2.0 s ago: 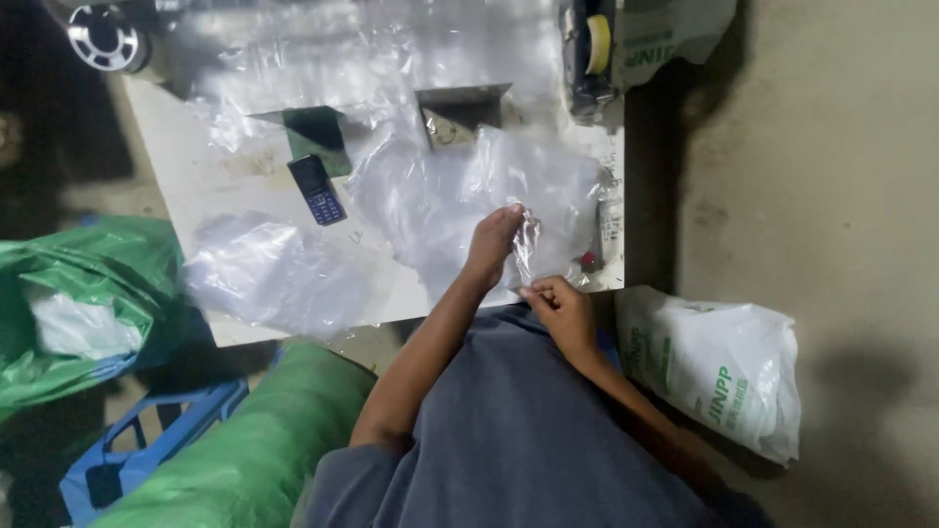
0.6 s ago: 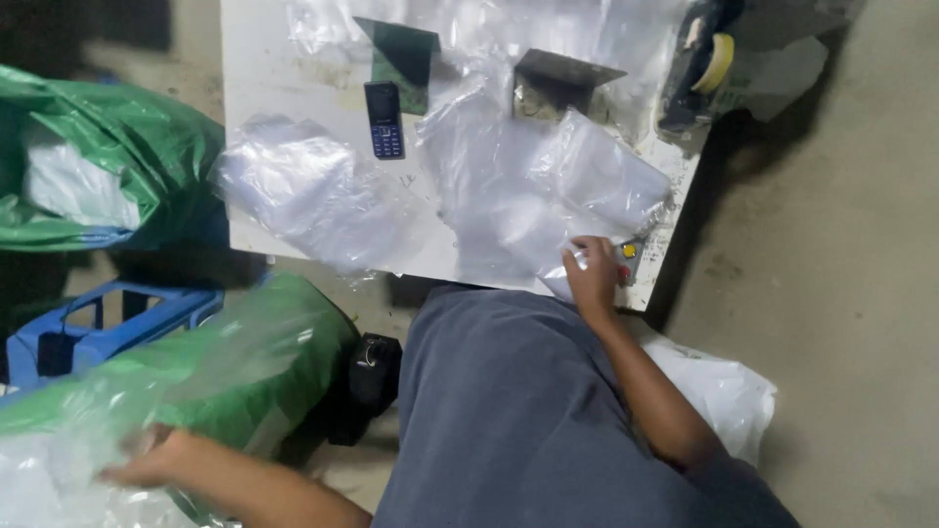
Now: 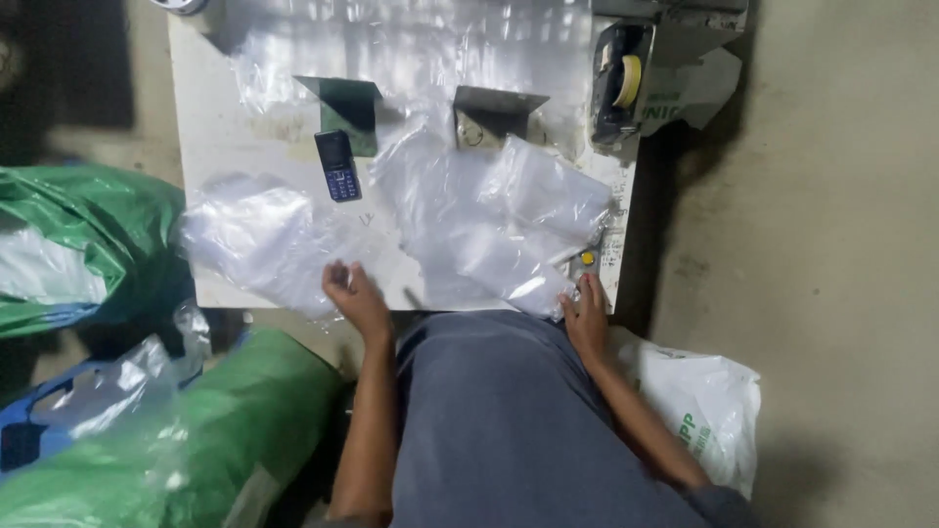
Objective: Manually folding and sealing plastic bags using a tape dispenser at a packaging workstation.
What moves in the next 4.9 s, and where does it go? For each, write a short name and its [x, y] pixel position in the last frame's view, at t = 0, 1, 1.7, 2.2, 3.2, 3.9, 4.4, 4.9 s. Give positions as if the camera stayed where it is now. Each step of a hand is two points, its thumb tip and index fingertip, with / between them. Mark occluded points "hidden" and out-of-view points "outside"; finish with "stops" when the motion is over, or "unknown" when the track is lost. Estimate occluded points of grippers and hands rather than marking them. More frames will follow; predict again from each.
folded bundle of clear plastic bags: [514, 268] [576, 249] [525, 260] [451, 252] [508, 296] [531, 297] [531, 296] [509, 288]
folded bundle of clear plastic bags: [448, 249] [448, 249] [448, 249] [448, 249] [448, 249] [448, 249] [448, 249] [453, 210]
clear plastic wrapper bag: hidden hidden [310, 257] [310, 252] [479, 278] [498, 274] [520, 280] [520, 276]
left hand: [359, 264]/[330, 268] [521, 265]/[491, 260] [405, 245]/[402, 247] [373, 262]/[361, 256] [463, 270]/[464, 274] [481, 259]/[477, 271] [446, 242]/[436, 238] [460, 217]/[433, 220]
right hand: [561, 292]/[579, 276] [536, 269]/[553, 257] [525, 251]/[541, 242] [490, 252]/[524, 247] [485, 276]/[495, 254] [499, 264]/[492, 257] [555, 261]/[559, 248] [483, 210]/[498, 200]

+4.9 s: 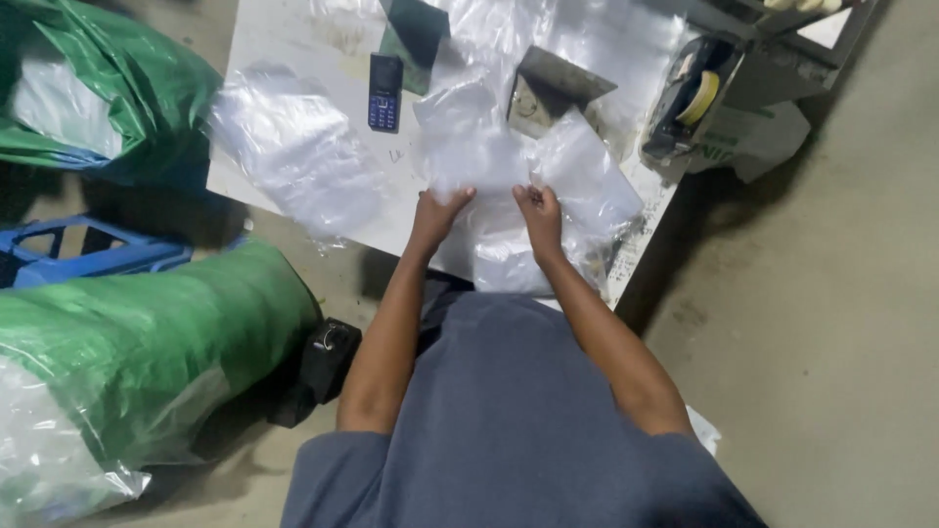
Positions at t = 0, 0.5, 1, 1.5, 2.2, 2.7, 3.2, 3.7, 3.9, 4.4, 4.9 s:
folded bundle of clear plastic bags: [484, 173] [506, 276] [502, 283] [534, 225] [512, 240] [492, 264] [498, 265] [546, 239] [550, 244] [481, 254] [502, 255]
clear plastic wrapper bag: hidden hidden hidden hidden hidden hidden [322, 173] [324, 168] [336, 169] [400, 198] [435, 198]
left hand: [490, 181]/[461, 178] [473, 308]/[475, 292] [486, 274]/[460, 250] [520, 219]/[507, 209] [481, 263]/[466, 242] [501, 280]/[501, 245] [481, 273]/[465, 242] [375, 193]/[361, 192] [362, 179]/[354, 189] [440, 209]/[439, 204] [462, 221]/[467, 211]
right hand: [513, 184]/[530, 181] [542, 279]/[535, 250] [558, 263]/[521, 253] [535, 251]/[549, 229] [537, 256]/[549, 240] [493, 255]/[529, 256] [509, 273]/[520, 250] [530, 265]/[533, 246] [530, 271]/[535, 252] [496, 255]/[503, 236] [509, 262]/[516, 244]

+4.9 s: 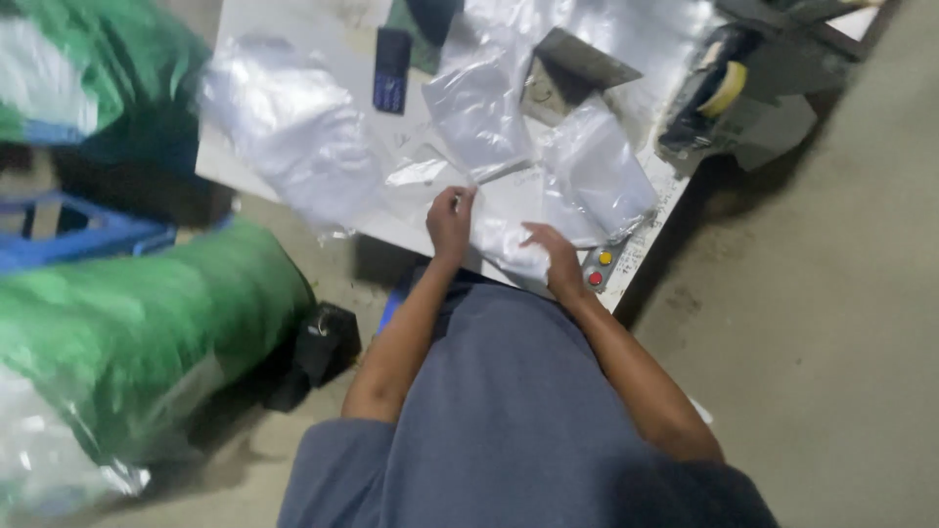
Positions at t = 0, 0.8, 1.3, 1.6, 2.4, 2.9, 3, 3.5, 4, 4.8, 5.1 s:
folded bundle of clear plastic bags: [511, 242] [479, 223] [486, 223] [485, 226] [484, 251] [487, 250] [485, 246] [494, 209] [505, 201] stops
clear plastic wrapper bag: [440, 183] [480, 223] [486, 223] [485, 226] hidden hidden hidden hidden hidden hidden hidden
left hand: [466, 206]/[472, 195] [541, 230]/[544, 216] [482, 214]/[487, 184] [480, 217]/[477, 205] [477, 225]/[471, 221] [486, 225]/[474, 219] [481, 224]/[468, 219] [505, 233]/[503, 227] [507, 228]/[507, 222] [513, 235]/[512, 229] [511, 241]/[512, 235]
right hand: [516, 248]/[524, 228] [533, 201]/[529, 197] [494, 217]/[496, 184] [484, 248]/[484, 222] [490, 227]/[494, 220] [511, 215]/[510, 194] [567, 186]/[565, 174] [700, 110]/[696, 123] [682, 149]/[673, 158] [659, 193]/[649, 204] [659, 198]/[662, 214]

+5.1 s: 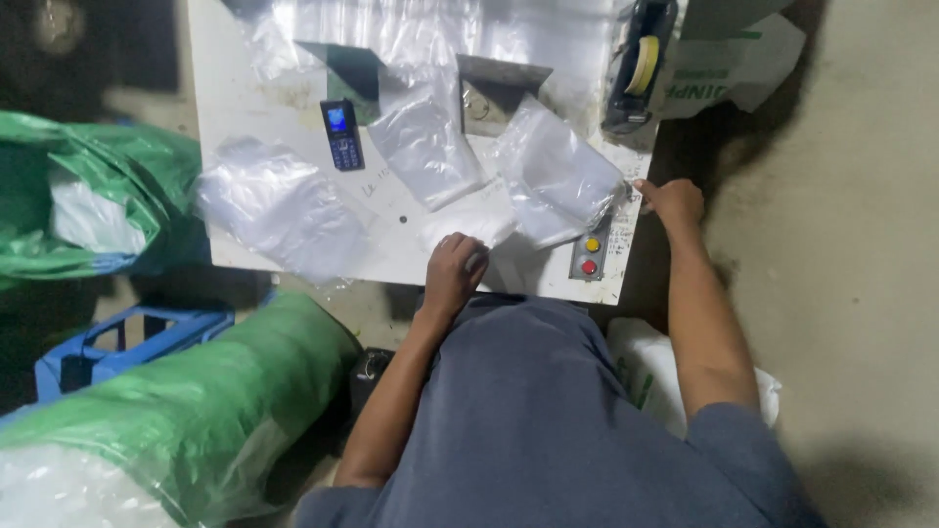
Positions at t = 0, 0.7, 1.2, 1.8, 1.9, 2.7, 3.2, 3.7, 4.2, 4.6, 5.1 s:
folded bundle of clear plastic bags: [472, 224] [476, 225] [472, 215] [508, 248] [504, 255] [435, 118] stops
folded bundle of clear plastic bags: [562, 166] [562, 166] [562, 166] [562, 166] [562, 166] [572, 175] [545, 185] [467, 258] [469, 263] [484, 282] [557, 235]
left hand: [487, 258]/[484, 253] [487, 252]/[484, 253] [489, 249]/[486, 247] [500, 236]/[494, 228] [487, 217]/[480, 209] [420, 141]/[384, 129] [525, 182]/[491, 168] [461, 271]/[437, 238] [461, 275]/[431, 242] [419, 270]/[416, 260] [335, 222]/[334, 233]
right hand: [642, 184]/[650, 199] [663, 92]/[653, 105] [637, 142]/[633, 153] [511, 221]/[525, 232] [496, 213]/[519, 217] [590, 182]/[620, 191] [547, 183]/[570, 178] [470, 246]/[477, 221] [455, 269]/[480, 239] [487, 280]/[494, 251] [558, 245]/[577, 219]

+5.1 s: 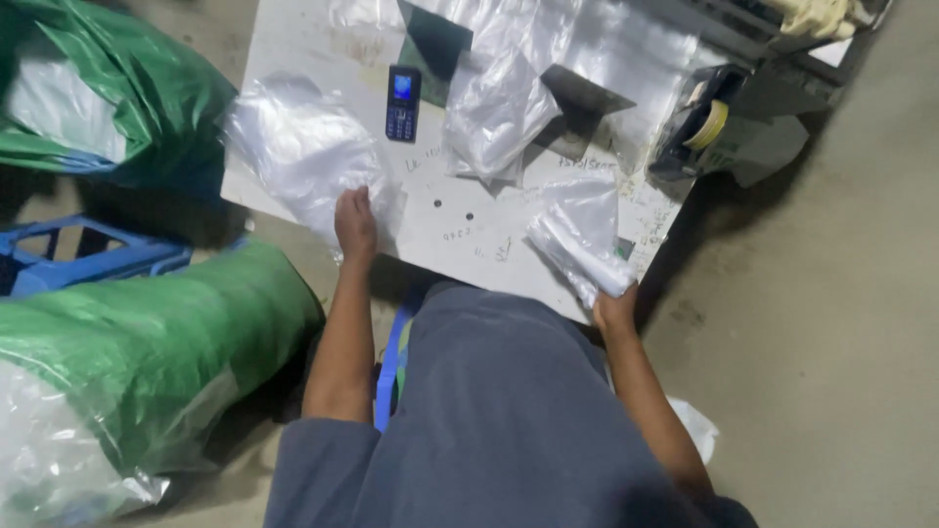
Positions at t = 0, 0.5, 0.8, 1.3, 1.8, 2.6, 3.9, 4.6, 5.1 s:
folded bundle of clear plastic bags: [580, 257] [541, 251] [506, 236] [565, 265] [528, 221] [509, 242] [510, 263] [537, 256] [556, 228]
clear plastic wrapper bag: [340, 176] [362, 166] [464, 214] [569, 250] [541, 217] [516, 238] hidden hidden hidden
left hand: [372, 189]/[365, 200] [405, 186]/[401, 190] [491, 209]/[485, 208] [561, 246]/[564, 237] [605, 289]/[601, 286] [507, 221]/[517, 199] [515, 241]/[511, 242] [541, 246]/[526, 247] [561, 239]/[560, 241]
right hand: [584, 267]/[607, 247] [571, 258]/[591, 241] [579, 257]/[588, 248] [577, 263]/[579, 261] [559, 263]/[552, 257] [504, 269]/[507, 250] [527, 252]/[533, 240] [709, 176]/[716, 179] [712, 167]/[703, 180]

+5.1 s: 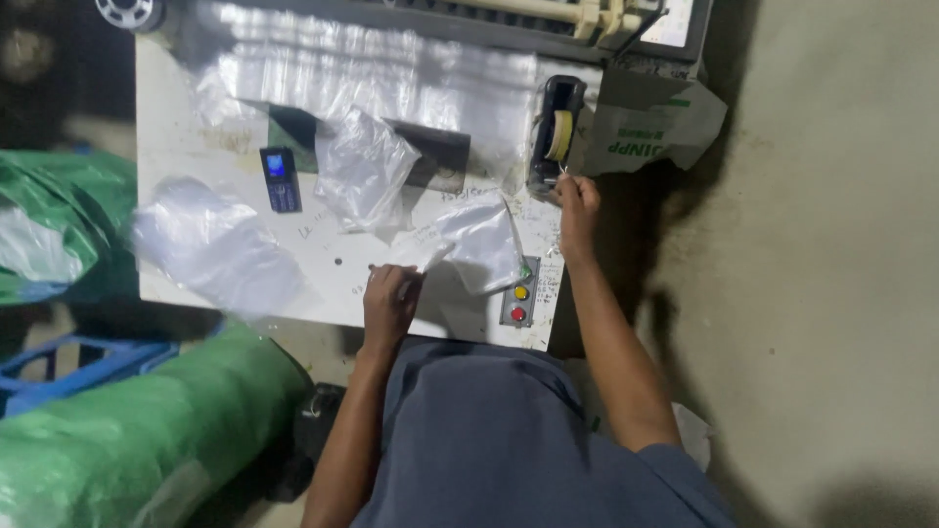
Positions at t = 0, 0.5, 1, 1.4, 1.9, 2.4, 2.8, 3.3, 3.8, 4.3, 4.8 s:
folded bundle of clear plastic bags: [484, 245] [484, 245] [484, 245] [467, 252] [455, 278] [456, 299] [444, 277] [437, 251] [439, 273] [383, 210] [347, 173]
folded bundle of clear plastic bags: [433, 264] [408, 272] [426, 280] [352, 162] [352, 162] [352, 162] [352, 162] [352, 162] [352, 162] [352, 162] hidden
left hand: [421, 277]/[417, 280] [444, 288]/[440, 293] [399, 233]/[392, 226] [387, 204]/[380, 190] [448, 251]/[450, 244] [448, 270]/[442, 263] [431, 260]/[424, 257] [433, 274]/[425, 269] [453, 290]/[451, 289] [294, 153]/[289, 142] [340, 189]/[316, 192]
right hand: [561, 175]/[559, 187] [512, 234]/[506, 242] [417, 251]/[425, 247] [456, 212]/[466, 198] [438, 304]/[440, 283] [463, 281]/[473, 273] [549, 185]/[559, 187] [550, 184]/[550, 196] [465, 275]/[473, 290] [386, 193]/[398, 181] [311, 167]/[374, 163]

